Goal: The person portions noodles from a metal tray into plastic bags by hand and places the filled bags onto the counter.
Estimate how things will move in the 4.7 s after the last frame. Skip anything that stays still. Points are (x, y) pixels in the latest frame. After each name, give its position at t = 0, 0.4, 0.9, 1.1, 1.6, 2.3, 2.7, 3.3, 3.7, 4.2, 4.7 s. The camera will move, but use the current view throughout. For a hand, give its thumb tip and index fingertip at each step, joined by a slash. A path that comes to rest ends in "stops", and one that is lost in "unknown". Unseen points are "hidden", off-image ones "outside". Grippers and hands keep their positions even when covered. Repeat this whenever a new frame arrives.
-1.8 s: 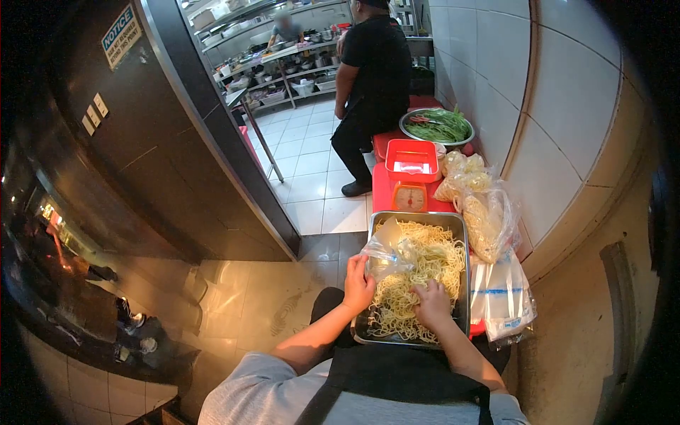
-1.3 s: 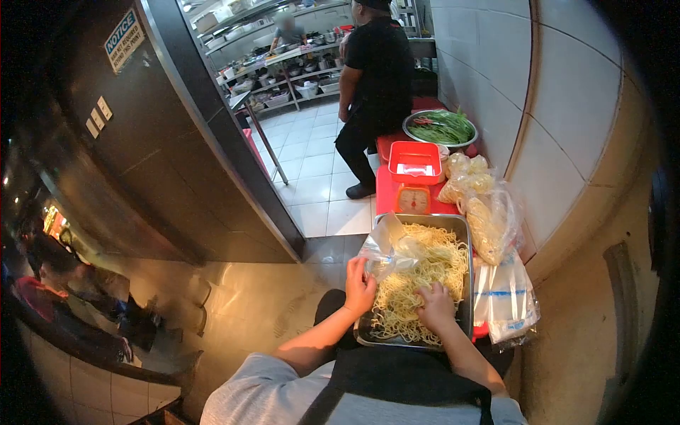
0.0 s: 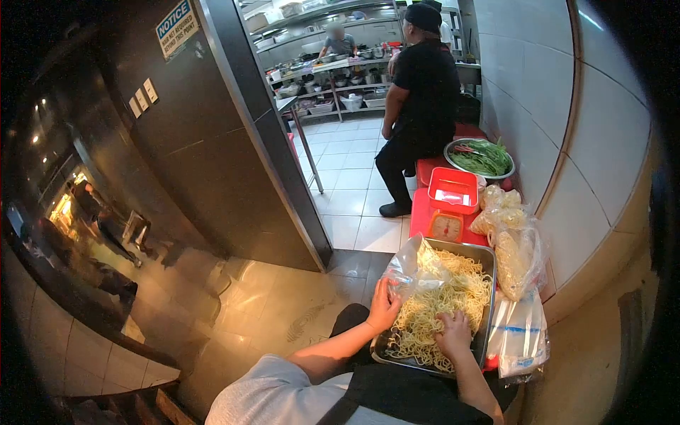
clear plastic bag: (414, 267) (415, 266) (415, 268) (415, 269) (416, 268) (415, 268) (415, 268) (415, 269) (415, 269) (366, 236) (181, 173)
left hand: (396, 297)/(391, 277) (396, 296)/(391, 274) (397, 297)/(391, 276) (397, 297)/(392, 277) (397, 297)/(392, 275) (397, 297)/(391, 277) (397, 296)/(392, 276) (397, 296)/(392, 274) (397, 295)/(392, 272) (345, 251)/(340, 239) (186, 184)/(168, 182)

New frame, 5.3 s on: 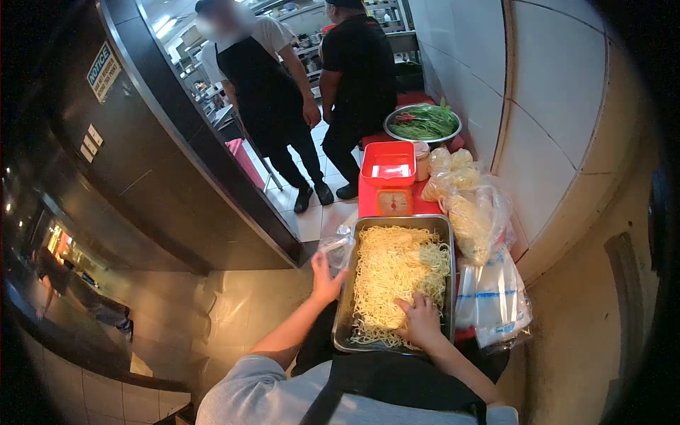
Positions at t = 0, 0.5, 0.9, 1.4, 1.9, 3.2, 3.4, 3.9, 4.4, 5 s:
clear plastic bag: (337, 248) (334, 245) (333, 247) (336, 244) (342, 248) (451, 227) (430, 96) (332, 157) (218, 188) (314, 179)
left hand: (344, 270)/(321, 249) (352, 276)/(329, 253) (352, 278)/(328, 257) (353, 279)/(342, 259) (355, 285)/(347, 267) (428, 264)/(441, 241) (348, 112)/(363, 109) (306, 156)/(312, 151) (194, 184)/(196, 184) (288, 192)/(294, 169)
right hand: (400, 331)/(398, 301) (402, 328)/(401, 300) (406, 326)/(403, 303) (402, 322)/(401, 306) (410, 312)/(407, 296) (407, 321)/(400, 303) (403, 322)/(397, 301) (402, 322)/(397, 301) (407, 320)/(400, 301) (411, 308)/(405, 292)

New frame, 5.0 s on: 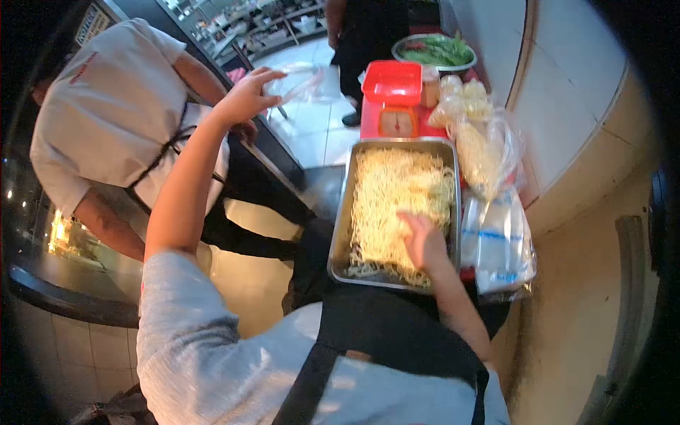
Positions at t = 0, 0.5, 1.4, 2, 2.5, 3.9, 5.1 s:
clear plastic bag: (305, 85) (355, 156) (356, 157) (355, 155) (355, 156) (356, 156) (302, 133)
handful of yellow noodles: hidden hidden (387, 206) (403, 202) (395, 133) (411, 222) (415, 46)
left hand: (276, 99)/(283, 76) (351, 190)/(336, 169) (347, 197)/(339, 176) (347, 198)/(341, 176) (348, 198)/(340, 175) (350, 197)/(342, 172) (302, 165)/(291, 146)
right hand: (408, 234)/(402, 214) (381, 222)/(388, 190) (384, 227)/(384, 195) (410, 225)/(407, 205) (388, 146)/(387, 120) (409, 245)/(402, 218) (436, 6)/(406, 0)

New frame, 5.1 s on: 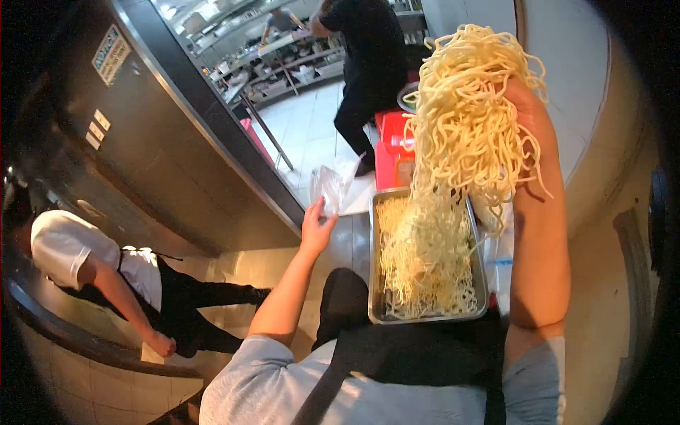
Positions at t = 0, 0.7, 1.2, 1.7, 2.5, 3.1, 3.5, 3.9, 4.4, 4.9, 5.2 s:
clear plastic bag: (333, 186) (398, 201) (444, 193) (440, 217) (436, 201) (422, 219) (410, 213) (402, 201) (399, 224) (394, 227) (397, 209)
handful of yellow noodles: (470, 122) (428, 249) (436, 239) (437, 252) (447, 224) (423, 228) (413, 226) (412, 215) (402, 232) (397, 232) (397, 216)
left hand: (335, 216)/(322, 198) (377, 204)/(381, 185) (422, 222)/(447, 206) (425, 242)/(446, 226) (433, 236)/(449, 220) (429, 254)/(453, 234) (403, 219)/(412, 184) (395, 195)/(402, 167) (398, 228)/(406, 206) (392, 220)/(394, 199) (393, 190)/(399, 169)
right hand: (486, 92)/(463, 84) (431, 264)/(432, 235) (436, 236)/(428, 228) (454, 238)/(445, 235) (444, 219)/(441, 210) (425, 243)/(427, 230) (425, 227)/(431, 196) (432, 213)/(427, 206) (411, 216)/(406, 216) (433, 119)/(421, 120) (430, 234)/(436, 218)

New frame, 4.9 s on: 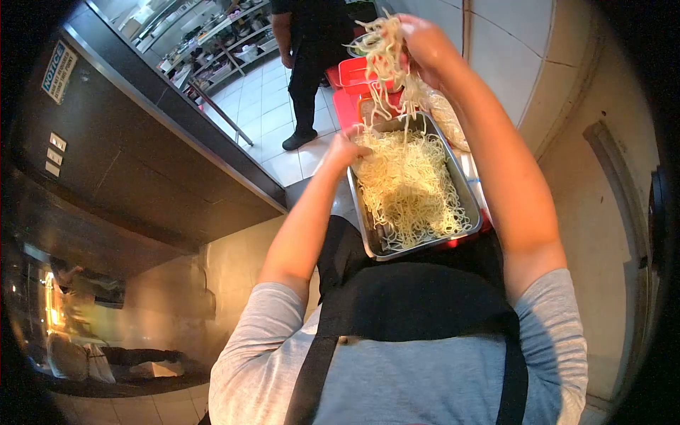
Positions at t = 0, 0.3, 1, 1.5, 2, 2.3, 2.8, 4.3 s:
clear plastic bag: (371, 159) (371, 134) (393, 143) (373, 117) (375, 137) (394, 130) (391, 129) (357, 49)
handful of yellow noodles: (374, 164) (373, 141) (396, 147) (373, 124) (376, 146) (397, 137) (393, 138) (358, 59)
left hand: (367, 152)/(364, 133) (364, 116)/(366, 96) (362, 134)/(363, 126) (367, 101)/(368, 83) (362, 124)/(361, 105) (366, 122)/(367, 103) (372, 105)/(377, 99) (348, 19)/(341, 22)
right hand: (393, 35)/(382, 38) (409, 155)/(410, 141) (378, 43)/(378, 40) (431, 30)/(424, 23) (379, 117)/(383, 109) (370, 26)/(369, 23) outside (446, 197)/(446, 189)

